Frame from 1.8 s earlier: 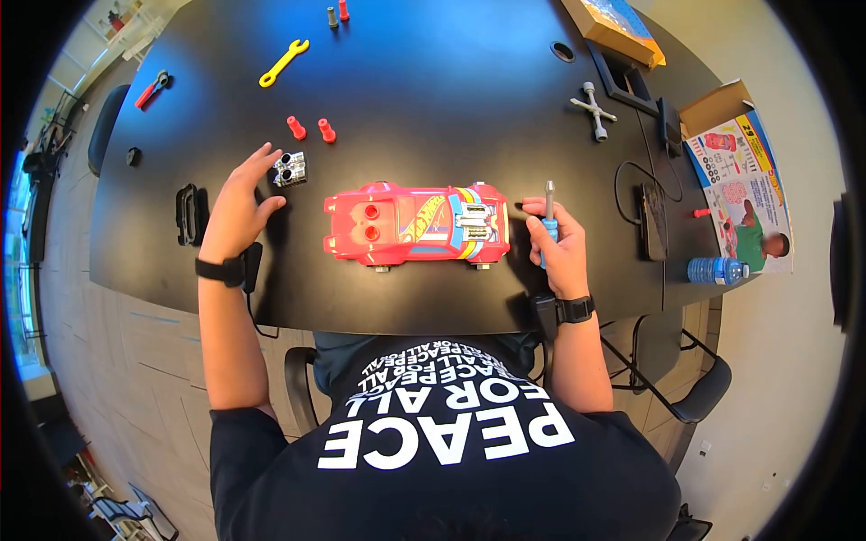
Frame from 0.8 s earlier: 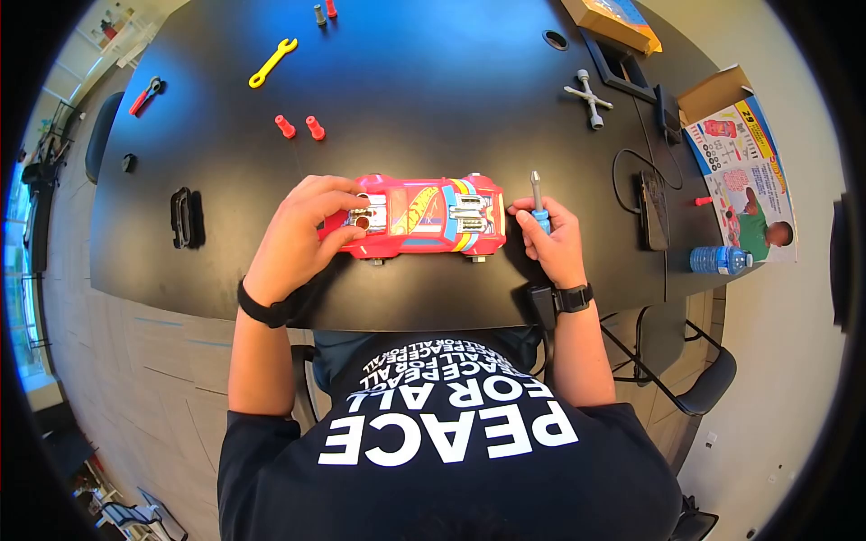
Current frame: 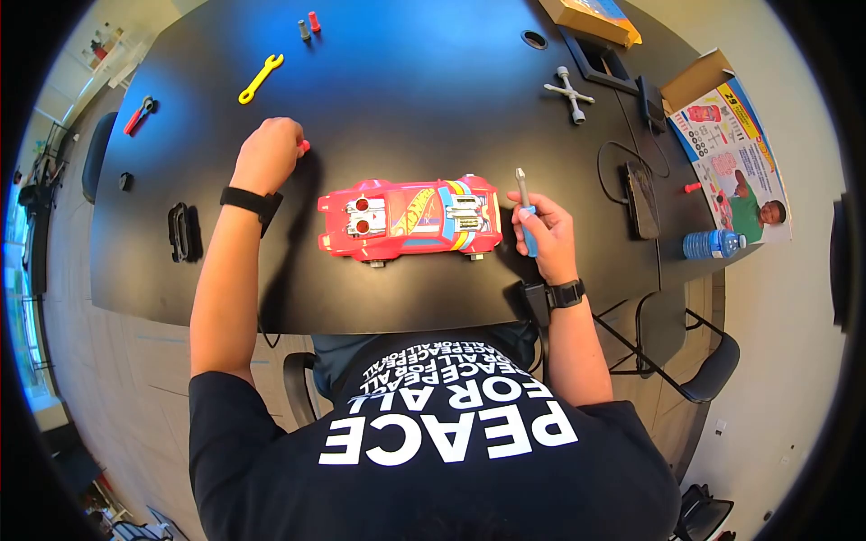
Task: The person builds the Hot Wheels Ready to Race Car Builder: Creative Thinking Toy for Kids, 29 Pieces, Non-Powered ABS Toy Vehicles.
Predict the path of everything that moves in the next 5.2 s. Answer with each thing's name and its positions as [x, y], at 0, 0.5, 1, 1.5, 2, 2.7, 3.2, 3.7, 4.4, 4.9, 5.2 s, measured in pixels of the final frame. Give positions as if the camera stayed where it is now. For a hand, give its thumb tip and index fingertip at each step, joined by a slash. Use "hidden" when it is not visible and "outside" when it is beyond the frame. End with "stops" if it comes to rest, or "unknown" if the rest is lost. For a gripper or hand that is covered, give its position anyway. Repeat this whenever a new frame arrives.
red Hot Wheels toy car: [410, 219] [410, 219] [410, 219] [397, 225] [397, 230] [400, 232] [400, 236] [400, 239] [406, 224] stops
blue-handled toy screwdriver: [526, 212] [538, 169] [393, 152] [350, 161] [333, 164] [336, 170] [348, 172] [350, 172] [525, 187] [520, 216] [505, 213]
red plastic screw: [303, 146] [319, 169] [357, 200] hidden hidden hidden hidden hidden [366, 209] stops
red plastic screw: [274, 140] [274, 140] [274, 140] [274, 140] [274, 140] [274, 140] [274, 140] [274, 140] [274, 140] [259, 166] [268, 164]
left hand: [298, 147]/[295, 141] [323, 179]/[323, 155] [358, 204]/[360, 184] [365, 211]/[358, 190] [352, 194]/[352, 179] [355, 201]/[357, 165] [378, 216]/[373, 180] [386, 229]/[372, 204] [288, 165]/[266, 122] [254, 160]/[249, 156] [267, 170]/[272, 144]
right hand: [518, 206]/[509, 191] [527, 178]/[534, 161] [405, 151]/[400, 104] [353, 177]/[340, 142] [324, 175]/[342, 134] [329, 203]/[330, 165] [338, 191]/[338, 156] [337, 190]/[334, 157] [546, 167]/[555, 138] [537, 192]/[540, 168] [520, 189]/[522, 166]

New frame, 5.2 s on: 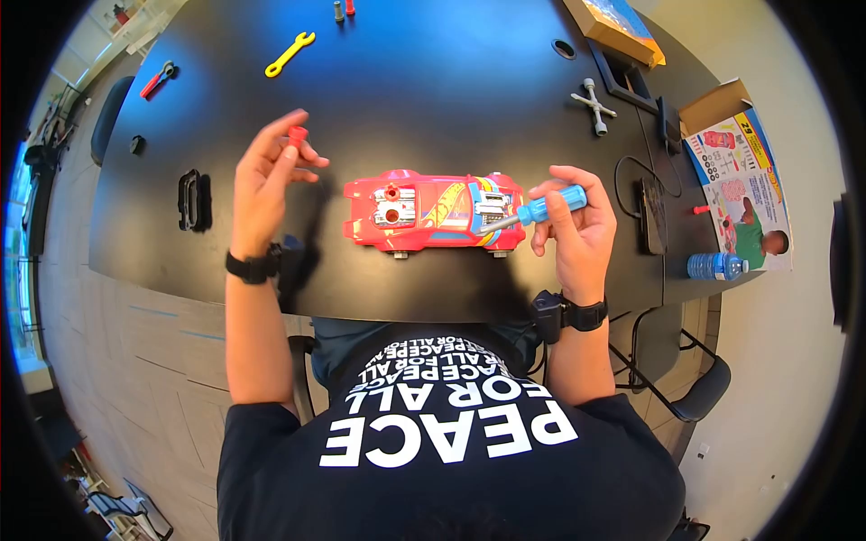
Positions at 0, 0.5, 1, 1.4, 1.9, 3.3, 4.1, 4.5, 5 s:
red Hot Wheels toy car: [433, 212] [437, 211] [421, 224] [407, 239] [416, 221] [406, 247] [407, 247] [439, 211] [428, 173]
blue-handled toy screwdriver: [533, 211] [506, 193] [403, 178] [394, 192] [398, 185] [400, 199] [492, 167] [537, 154] [559, 195]
red plastic screw: [296, 137] [395, 210] hidden hidden hidden hidden hidden hidden hidden
left hand: [296, 142]/[303, 116] [400, 217]/[394, 196] [406, 222]/[393, 189] [401, 212]/[392, 189] [398, 220]/[404, 207] [404, 226]/[410, 209] [396, 222]/[402, 203] [421, 240]/[421, 196] [407, 198]/[416, 153]
right hand: [551, 189]/[553, 167] [511, 181]/[517, 141] [402, 194]/[380, 138] [369, 212]/[377, 171] [364, 188]/[383, 160] [403, 203]/[402, 173] [387, 213]/[388, 191] [530, 166]/[564, 154] [555, 199]/[559, 187]

